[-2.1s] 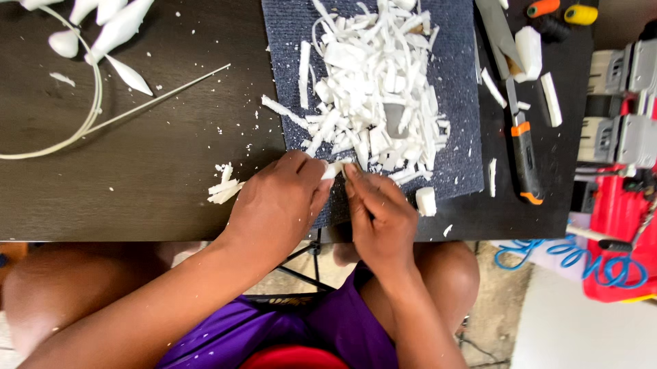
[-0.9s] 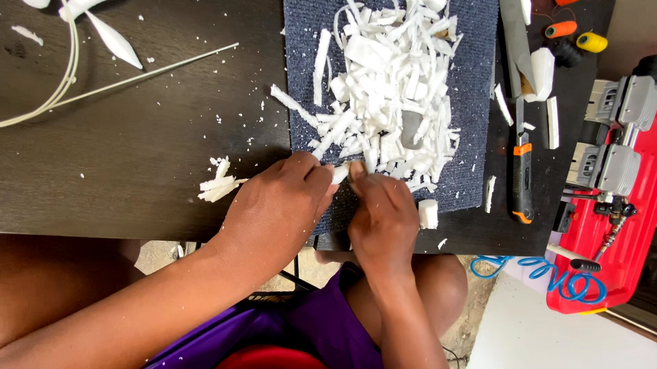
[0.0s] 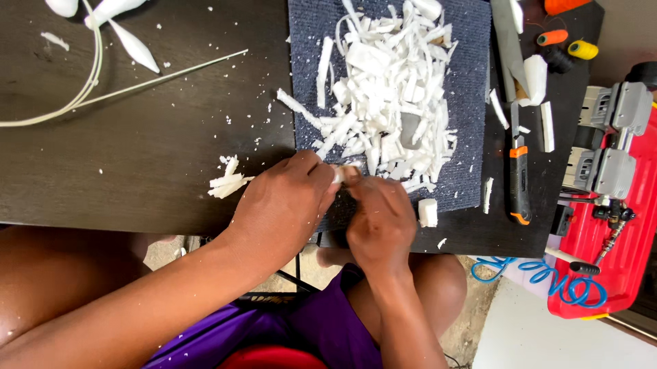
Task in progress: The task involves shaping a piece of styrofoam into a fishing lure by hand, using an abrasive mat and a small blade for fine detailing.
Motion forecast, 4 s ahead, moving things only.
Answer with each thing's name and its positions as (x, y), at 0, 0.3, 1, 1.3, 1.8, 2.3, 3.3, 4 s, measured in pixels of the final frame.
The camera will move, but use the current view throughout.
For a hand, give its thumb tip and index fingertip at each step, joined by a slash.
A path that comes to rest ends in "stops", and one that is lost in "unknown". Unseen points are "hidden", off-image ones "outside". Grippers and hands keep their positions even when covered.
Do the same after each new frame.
left hand: (330, 184)/(319, 188) (330, 188)/(322, 187) (327, 185)/(326, 181) (324, 184)/(332, 178) (324, 184)/(333, 173) (333, 183)/(330, 186) (336, 182)/(330, 184) (336, 181)/(334, 178)
right hand: (371, 186)/(350, 179) (379, 181)/(360, 161) (374, 189)/(350, 167) (378, 181)/(357, 161) (363, 184)/(349, 166) (367, 190)/(344, 175) (372, 191)/(348, 178) (373, 188)/(352, 173)

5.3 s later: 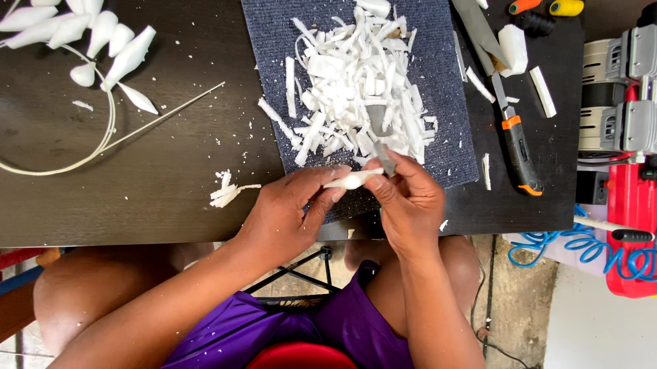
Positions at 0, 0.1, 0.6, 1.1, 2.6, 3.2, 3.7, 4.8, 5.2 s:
white tapered styrofoam lure body: (352, 179) (359, 171) (363, 154) (344, 163) (311, 179) (314, 180) (313, 180) (322, 176) (323, 176)
small grey and tan sandpaper piece: (385, 160) (399, 156) (394, 165) (366, 173) (326, 173) (328, 172) (327, 176) (368, 166) (375, 168)
left hand: (339, 185)/(345, 166) (336, 183)/(337, 158) (348, 173)/(350, 151) (335, 169)/(338, 155) (311, 185)/(307, 179) (312, 185)/(309, 179) (311, 184)/(308, 179) (317, 185)/(314, 170) (317, 188)/(319, 171)
right hand: (370, 178)/(386, 150) (379, 173)/(398, 148) (376, 175)/(396, 160) (358, 181)/(363, 170) (335, 186)/(325, 173) (340, 184)/(328, 173) (345, 189)/(324, 181) (380, 173)/(375, 164) (367, 180)/(373, 165)

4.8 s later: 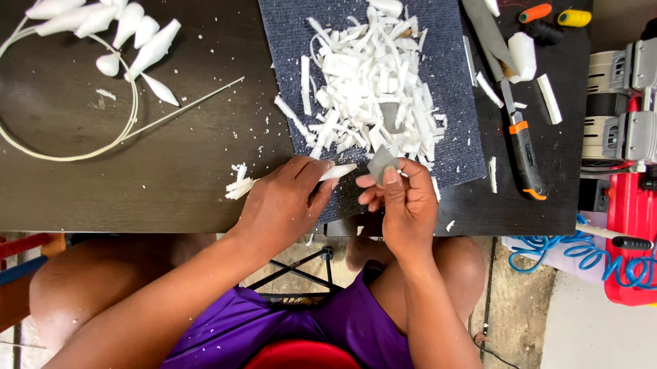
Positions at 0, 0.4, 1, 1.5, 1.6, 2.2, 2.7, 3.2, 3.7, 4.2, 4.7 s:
small grey and tan sandpaper piece: (382, 164) (388, 166) (360, 175) (355, 174) (349, 175) (352, 175) (346, 176) (347, 172) (352, 166) stops
left hand: (331, 181)/(329, 166) (331, 183)/(333, 167) (330, 187)/(331, 171) (330, 181)/(331, 172) (333, 182)/(333, 173) (334, 181)/(328, 179) stops
right hand: (393, 171)/(388, 163) (381, 178)/(386, 163) (364, 181)/(367, 178) (361, 186)/(356, 168) (355, 186)/(349, 171) (357, 186)/(347, 175) (356, 186)/(341, 179) (360, 181)/(344, 174) (369, 178)/(350, 175) (370, 177)/(351, 172) (363, 177)/(346, 177)

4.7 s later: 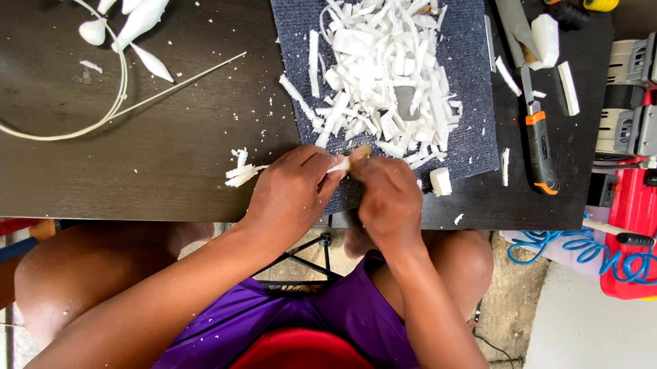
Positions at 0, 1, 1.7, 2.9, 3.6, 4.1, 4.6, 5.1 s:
right hand: (371, 169)/(353, 168) (377, 163)/(361, 156) (368, 173)/(351, 175) (370, 169)/(352, 171) (376, 159)/(360, 152) (373, 162)/(358, 157) (373, 162)/(359, 154) (376, 162)/(360, 148)

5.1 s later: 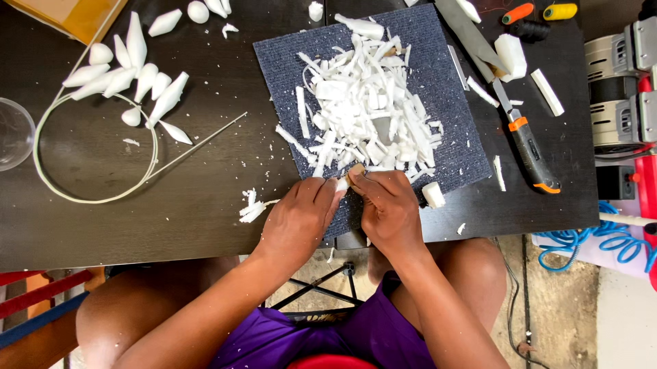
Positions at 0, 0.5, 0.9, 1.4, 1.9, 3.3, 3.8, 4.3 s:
right hand: (369, 184)/(352, 174) (369, 187)/(352, 179) (363, 191)/(344, 187) (369, 185)/(349, 179) (371, 184)/(353, 178) (358, 188)/(343, 186) (369, 181)/(353, 179) (365, 184)/(345, 185)

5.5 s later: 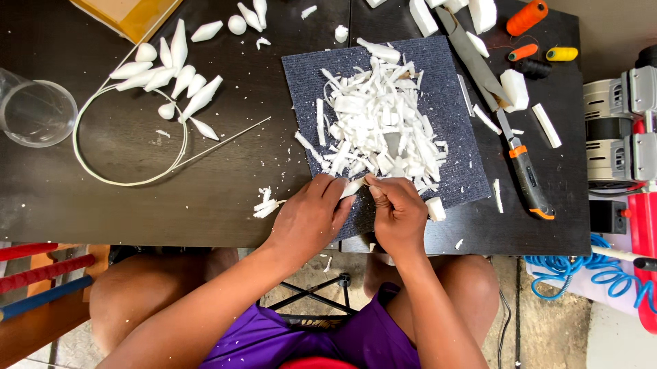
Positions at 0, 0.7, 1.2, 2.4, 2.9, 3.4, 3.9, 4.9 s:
white tapered styrofoam lure body: (351, 188) (354, 188) (355, 181) (365, 191) (350, 178) (350, 192) (353, 193) (344, 192)
small grey and tan sandpaper piece: (369, 179) (369, 178) (378, 174) (384, 176) (387, 177) (383, 177) (383, 182) (361, 185)
left hand: (347, 199)/(343, 184) (350, 197)/(346, 182) (351, 192)/(346, 179) (353, 187)/(372, 185) (353, 186)/(348, 170) (352, 202)/(350, 186) (352, 200)/(352, 185) (345, 193)/(344, 188)
right hand: (379, 185)/(368, 182) (377, 184)/(369, 178) (387, 182)/(380, 174) (394, 181)/(387, 173) (397, 182)/(387, 174) (391, 184)/(385, 177) (388, 183)/(381, 179) (367, 193)/(358, 193)

